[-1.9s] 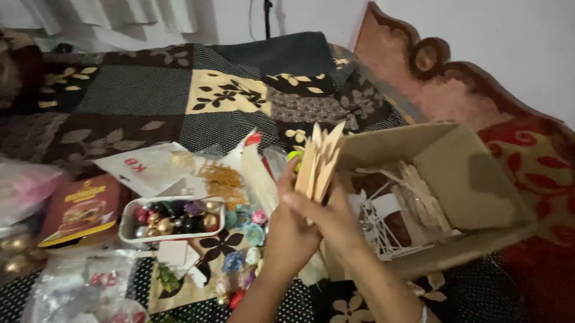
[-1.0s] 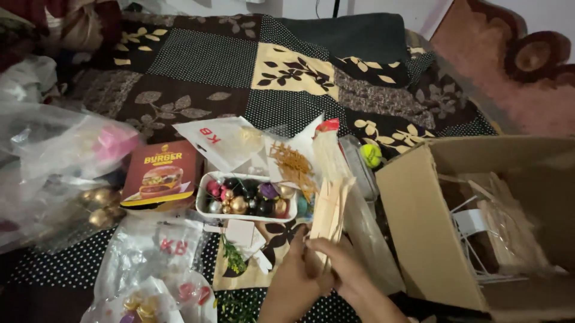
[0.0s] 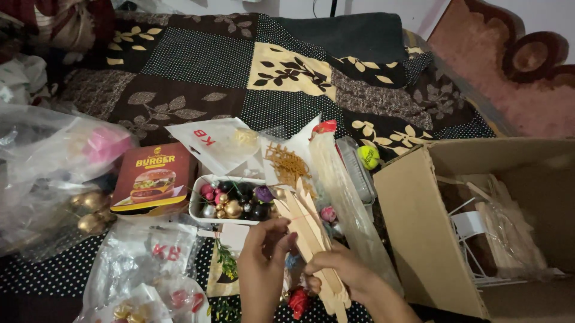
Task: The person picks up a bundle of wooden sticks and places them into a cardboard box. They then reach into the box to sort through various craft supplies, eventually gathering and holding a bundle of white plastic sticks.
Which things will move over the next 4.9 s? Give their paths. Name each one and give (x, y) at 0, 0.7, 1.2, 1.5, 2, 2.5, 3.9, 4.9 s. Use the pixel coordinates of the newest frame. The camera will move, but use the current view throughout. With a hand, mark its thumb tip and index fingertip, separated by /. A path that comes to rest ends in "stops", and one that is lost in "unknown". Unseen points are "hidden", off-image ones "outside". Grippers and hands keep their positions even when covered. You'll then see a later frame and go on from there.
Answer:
bundle of flat wooden sticks: (314, 244) (317, 245) (317, 247) (318, 251) (316, 258) (315, 241) (343, 215) (366, 218)
left hand: (291, 239)/(284, 224) (297, 243)/(292, 236) (288, 232)/(284, 230) (279, 248)/(266, 245) (258, 222)/(252, 231) (277, 224)/(279, 234) (339, 265)/(321, 226) (273, 235)/(301, 229)
right hand: (310, 265)/(304, 261) (314, 260)/(306, 258) (324, 269)/(305, 260) (329, 273)/(300, 259) (333, 273)/(302, 274) (323, 261)/(302, 252) (366, 201)/(336, 195) (319, 235)/(324, 221)

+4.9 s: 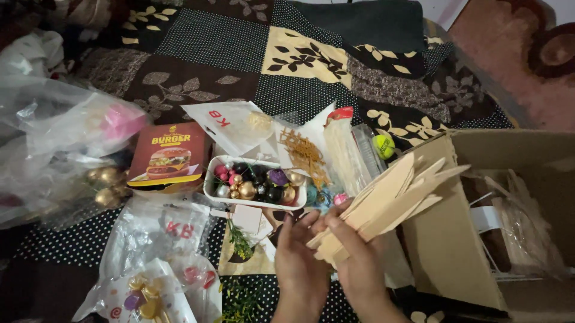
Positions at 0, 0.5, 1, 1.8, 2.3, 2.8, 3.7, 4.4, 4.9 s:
bundle of flat wooden sticks: (382, 208) (304, 209) (280, 220) (371, 179) (366, 191) (355, 195) stops
bundle of white plastic sticks: (485, 251) (485, 251) (485, 251) (485, 251) (485, 251) (485, 251) (485, 251) (469, 203) (472, 223)
left hand: (286, 221)/(313, 217) (312, 212)/(299, 190) (254, 201)/(269, 194) (278, 199)/(273, 176) (293, 205)/(285, 183) (296, 207)/(287, 182) (500, 206)/(481, 169) (484, 208)/(485, 196) (474, 213)/(466, 207)
right hand: (335, 222)/(340, 209) (300, 248)/(311, 211) (300, 271)/(301, 222) (365, 210)/(371, 198) (370, 220)/(390, 190) (348, 221)/(375, 179) (463, 226)/(462, 206) (445, 248)/(444, 239) (447, 233)/(444, 235)

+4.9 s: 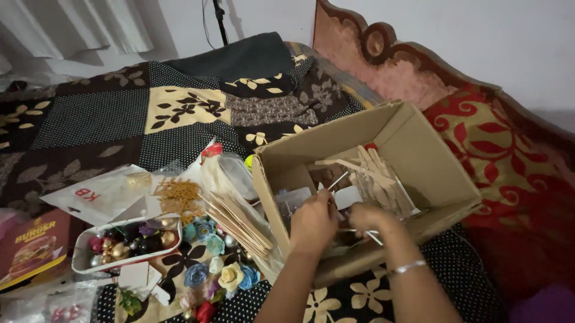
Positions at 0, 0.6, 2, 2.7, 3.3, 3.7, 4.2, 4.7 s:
bundle of white plastic sticks: (346, 211) (338, 209) (307, 191) (304, 191) (301, 195) (297, 193) (291, 190) (301, 184)
left hand: (333, 204)/(328, 201) (326, 187)/(325, 204) (304, 186)/(315, 191) (289, 173)/(312, 205) (305, 184)/(314, 199) (303, 181)/(317, 194) (298, 182)/(303, 185) (308, 179)/(311, 176)
right hand: (349, 222)/(350, 224) (340, 207)/(342, 216) (314, 179)/(314, 177) (331, 185)/(322, 191) (326, 199)/(323, 199) (323, 193)/(325, 162) (322, 226)/(326, 186) (320, 225)/(310, 217)

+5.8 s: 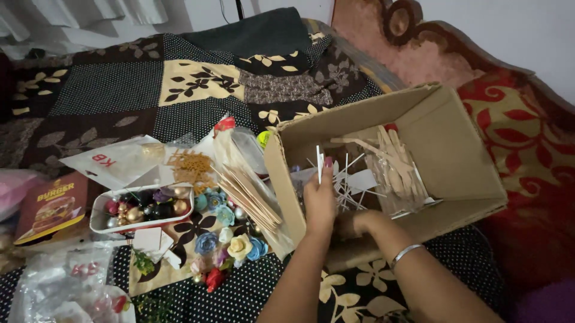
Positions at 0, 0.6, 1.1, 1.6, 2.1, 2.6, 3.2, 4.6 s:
bundle of white plastic sticks: (320, 170) (312, 166) (315, 168) (320, 173) (316, 181) (318, 186) (337, 207) (336, 217)
left hand: (329, 163)/(336, 184) (319, 163)/(325, 170) (324, 170)/(327, 177) (329, 176)/(336, 182) (317, 170)/(337, 178) (327, 193)/(330, 198) (351, 198)/(355, 204) (346, 210)/(352, 205)
right hand: (335, 239)/(331, 234) (349, 199)/(358, 210) (362, 176)/(368, 177) (356, 181)/(357, 195) (332, 199)/(324, 206) (359, 200)/(357, 196) (356, 209)/(344, 189) (356, 184)/(350, 182)

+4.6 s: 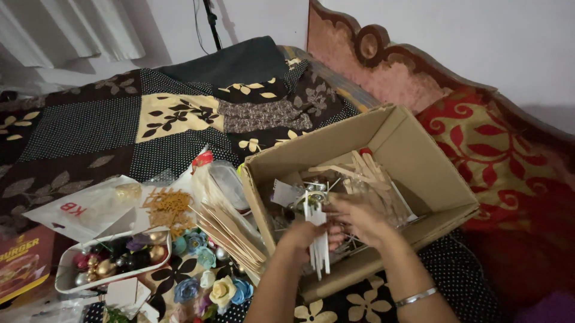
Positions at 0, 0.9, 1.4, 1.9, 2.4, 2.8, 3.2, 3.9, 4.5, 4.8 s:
bundle of white plastic sticks: (317, 233) (320, 238) (319, 221) (326, 218) (303, 199) (294, 198) (295, 191) (300, 194) (291, 196) (301, 197)
left hand: (327, 225)/(333, 220) (333, 222)/(341, 224) (330, 215)/(335, 215) (338, 217)/(340, 215) (315, 190)/(317, 205) (305, 185)/(305, 209) (308, 186)/(312, 202) (313, 184)/(318, 203) (303, 190)/(309, 194) (315, 193)/(311, 196)
right hand: (333, 199)/(329, 197) (319, 207)/(311, 199) (326, 202)/(320, 192) (322, 201)/(311, 206) (334, 186)/(319, 199) (321, 253)/(319, 247) (306, 259)/(307, 257) (313, 252)/(311, 259) (338, 210)/(339, 212) (319, 219)/(317, 215)

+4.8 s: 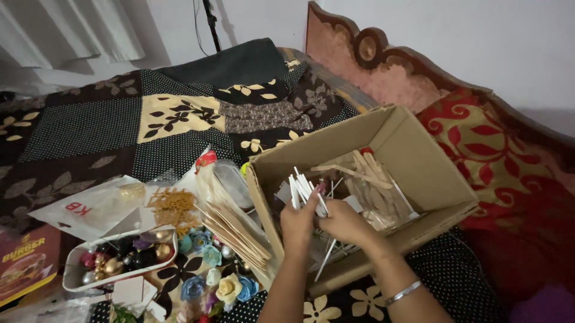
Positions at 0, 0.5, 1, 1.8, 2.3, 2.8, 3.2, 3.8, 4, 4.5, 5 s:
bundle of white plastic sticks: (301, 197) (296, 196) (289, 202) (321, 210) (299, 200) (295, 197) (296, 205) (296, 203) (292, 202) (288, 196) (209, 195)
small gold ball ornaments: hidden hidden hidden (349, 191) (359, 192) (350, 200) (333, 221) (332, 221) (332, 221) (326, 213) (270, 207)
left hand: (314, 193)/(311, 196) (308, 194)/(309, 200) (293, 189)/(292, 187) (343, 222)/(341, 220) (319, 202)/(313, 206) (311, 196)/(313, 203) (312, 206)/(308, 208) (309, 204)/(303, 208) (306, 203)/(300, 206) (301, 199)/(301, 194) (235, 196)/(236, 196)
right hand: (319, 220)/(316, 215) (316, 224)/(314, 216) (333, 214)/(335, 213) (352, 172)/(346, 180) (361, 181)/(352, 179) (342, 185)/(338, 181) (321, 207)/(318, 211) (324, 212)/(318, 217) (326, 210)/(318, 214) (326, 193)/(308, 200) (263, 194)/(253, 181)

